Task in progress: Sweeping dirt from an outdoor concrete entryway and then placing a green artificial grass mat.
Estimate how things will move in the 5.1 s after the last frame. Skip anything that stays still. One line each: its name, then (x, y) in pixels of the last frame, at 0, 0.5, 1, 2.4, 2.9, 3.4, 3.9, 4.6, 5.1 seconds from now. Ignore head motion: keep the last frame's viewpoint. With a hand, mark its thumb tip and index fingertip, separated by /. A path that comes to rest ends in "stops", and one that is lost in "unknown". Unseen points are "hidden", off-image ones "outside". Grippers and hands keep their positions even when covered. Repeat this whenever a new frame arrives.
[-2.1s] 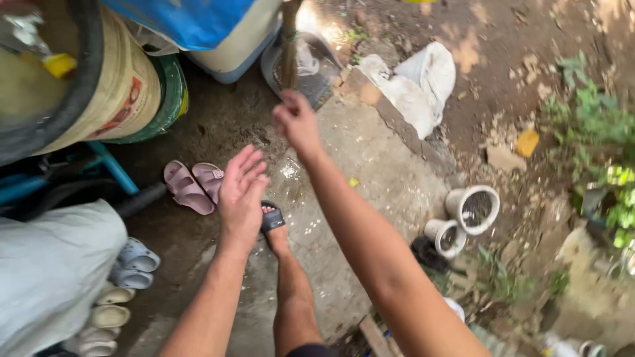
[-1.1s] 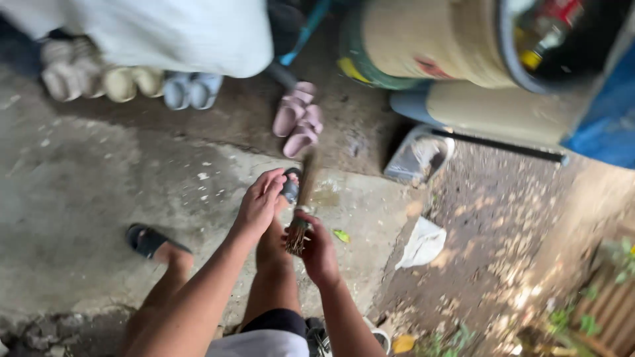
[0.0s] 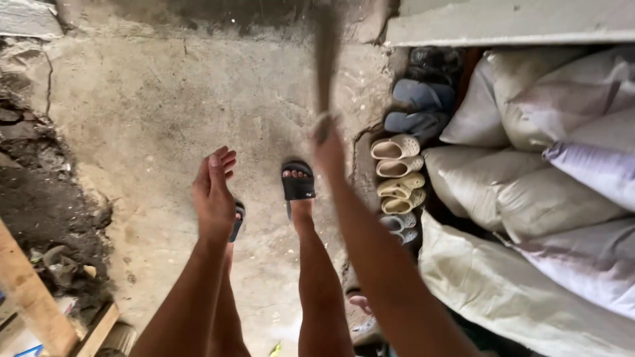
stick broom: (324, 74) (237, 75) (192, 88) (231, 248) (211, 345) outside (229, 337) (163, 347) outside
left hand: (213, 158)/(227, 149) (201, 185)/(210, 170) (139, 244)/(150, 223) (123, 295)/(140, 267) (193, 350)/(185, 339) outside outside outside outside
right hand: (314, 132)/(330, 115) (261, 147)/(268, 133) (218, 156)/(223, 132) (266, 281)/(266, 260) (258, 342)/(249, 329) outside (271, 343)/(261, 322) (204, 331)/(191, 323) outside

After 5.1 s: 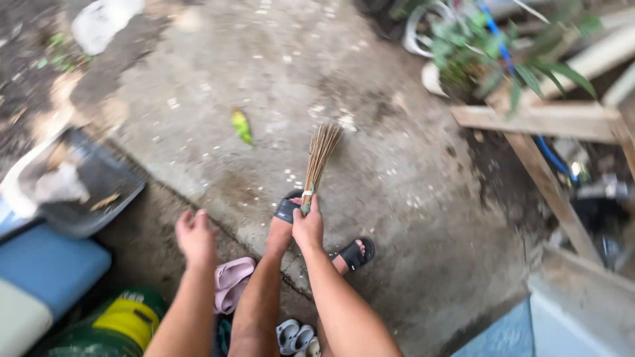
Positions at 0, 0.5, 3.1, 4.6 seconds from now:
stick broom: (317, 167) (286, 160) (261, 134) (504, 221)
black long-handled dustpan: (77, 184) (77, 184) (196, 118) (465, 161)
yellow-green leaf: (241, 126) (241, 126) (209, 114) (432, 163)
left hand: (200, 214)/(188, 212) (59, 279)/(45, 282) (107, 163)/(120, 167) (478, 162)/(467, 162)
right hand: (298, 206)/(318, 190) (272, 201)/(290, 185) (274, 198)/(291, 177) (486, 253)/(499, 249)

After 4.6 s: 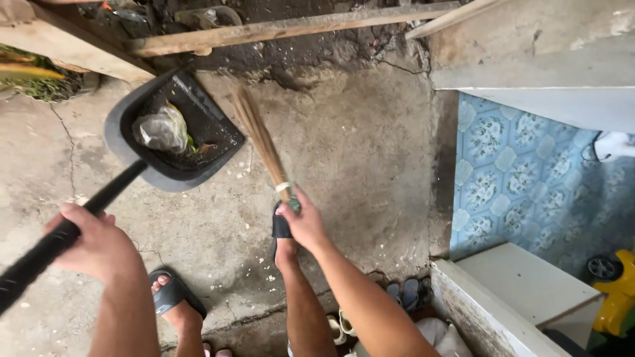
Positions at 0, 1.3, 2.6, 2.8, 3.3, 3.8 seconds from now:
stick broom: (264, 147) (258, 89) (247, 94) (246, 139) (316, 137) (351, 158)
black long-handled dustpan: (174, 131) (169, 132) (154, 155) (146, 153) (175, 143) (268, 118)
yellow-green leaf: (189, 145) (185, 142) (163, 154) (160, 158) (181, 141) (277, 113)
small tan dry leaf: (202, 51) (202, 51) (149, 124) (140, 138) (167, 171) (252, 133)
left hand: (68, 205)/(71, 211) (102, 201)/(96, 203) (81, 235)/(82, 239) (85, 233)/(84, 237) (91, 230)/(89, 232) (190, 155)/(178, 154)
right hand: (285, 199)/(296, 175) (294, 133)/(296, 105) (279, 140)/(281, 114) (289, 174)/(285, 145) (334, 193)/(342, 174) (365, 209)/(372, 193)

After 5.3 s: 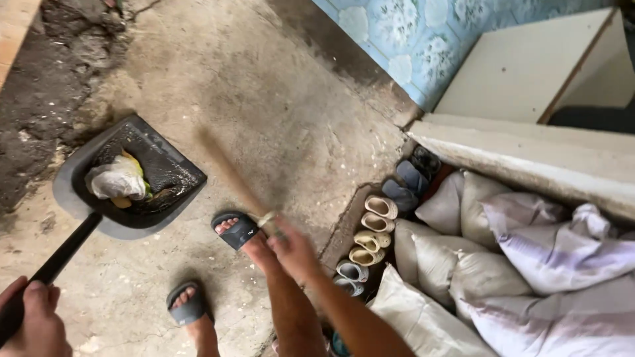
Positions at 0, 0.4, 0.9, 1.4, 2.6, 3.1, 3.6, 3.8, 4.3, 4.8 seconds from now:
stick broom: (240, 186) (245, 214) (337, 240) (357, 253) outside outside outside outside outside (245, 332)
black long-handled dustpan: (129, 178) (149, 190) (184, 247) (188, 252) outside outside outside outside outside outside
yellow-green leaf: (139, 171) (157, 186) (200, 231) (201, 245) (151, 353) outside outside outside outside outside
small tan dry leaf: (121, 202) (135, 206) (156, 243) (158, 249) (108, 344) (116, 355) (122, 356) outside outside outside
left hand: (36, 287)/(27, 282) (55, 289)/(43, 284) (89, 324)/(81, 318) (96, 331)/(87, 323) outside outside outside outside outside outside
right hand: (275, 232)/(279, 213) (261, 261)/(266, 244) (319, 278)/(322, 273) (333, 288)/(334, 284) outside outside outside outside outside outside/(243, 356)

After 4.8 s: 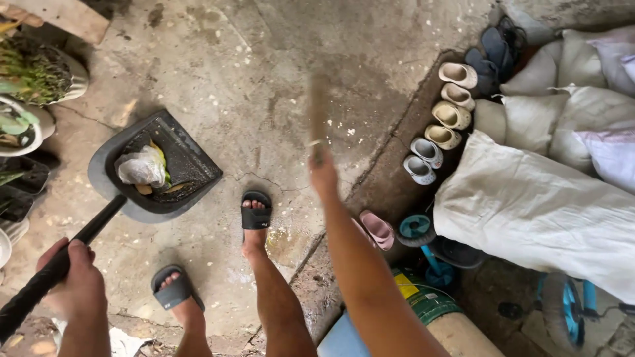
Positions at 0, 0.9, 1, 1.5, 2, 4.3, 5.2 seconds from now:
stick broom: (317, 121) (135, 273) (173, 272) (285, 261) (295, 249) (236, 278) (220, 336)
black long-handled dustpan: (155, 167) (119, 219) (119, 221) (163, 241) (159, 238) hidden hidden
yellow-green leaf: (162, 161) (97, 248) (93, 263) hidden hidden hidden hidden
small tan dry leaf: (144, 188) (113, 245) (108, 249) (143, 258) (142, 256) hidden hidden
left hand: (77, 245)/(68, 241) (23, 340)/(15, 336) (19, 344)/(8, 338) outside/(70, 352) (78, 347)/(72, 344) unknown
right hand: (302, 162)/(311, 158) (171, 318)/(175, 290) (203, 326)/(206, 300) (276, 300)/(282, 287) (277, 290)/(285, 281) (182, 282)/(183, 289) (176, 326)/(180, 334)

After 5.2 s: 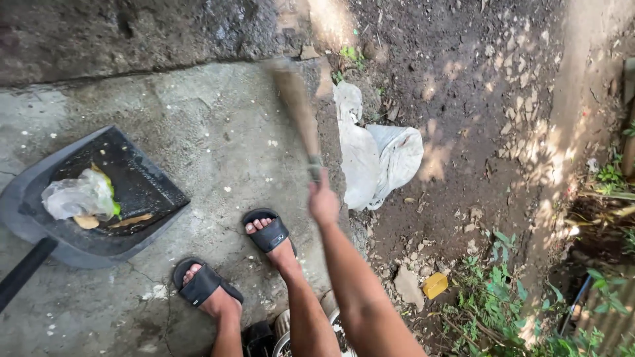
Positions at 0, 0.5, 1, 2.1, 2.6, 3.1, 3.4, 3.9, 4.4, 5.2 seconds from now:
stick broom: (301, 119) (330, 118) (277, 69) (384, 113) (343, 172) (366, 256) (396, 42) (436, 193) (509, 159) (396, 255)
black long-handled dustpan: hidden hidden (147, 171) (226, 3) outside stops
yellow-green leaf: hidden hidden (156, 152) hidden hidden hidden hidden hidden hidden (469, 95)
small tan dry leaf: hidden hidden (137, 191) outside outside outside outside outside hidden hidden
right hand: (303, 184)/(314, 169) (337, 177)/(346, 168) (301, 134)/(311, 116) (388, 175)/(395, 168) (324, 165)/(314, 168) (346, 240)/(337, 242) (371, 97)/(361, 99) (418, 215)/(401, 214) (581, 222)/(572, 218) (374, 294)/(356, 281)

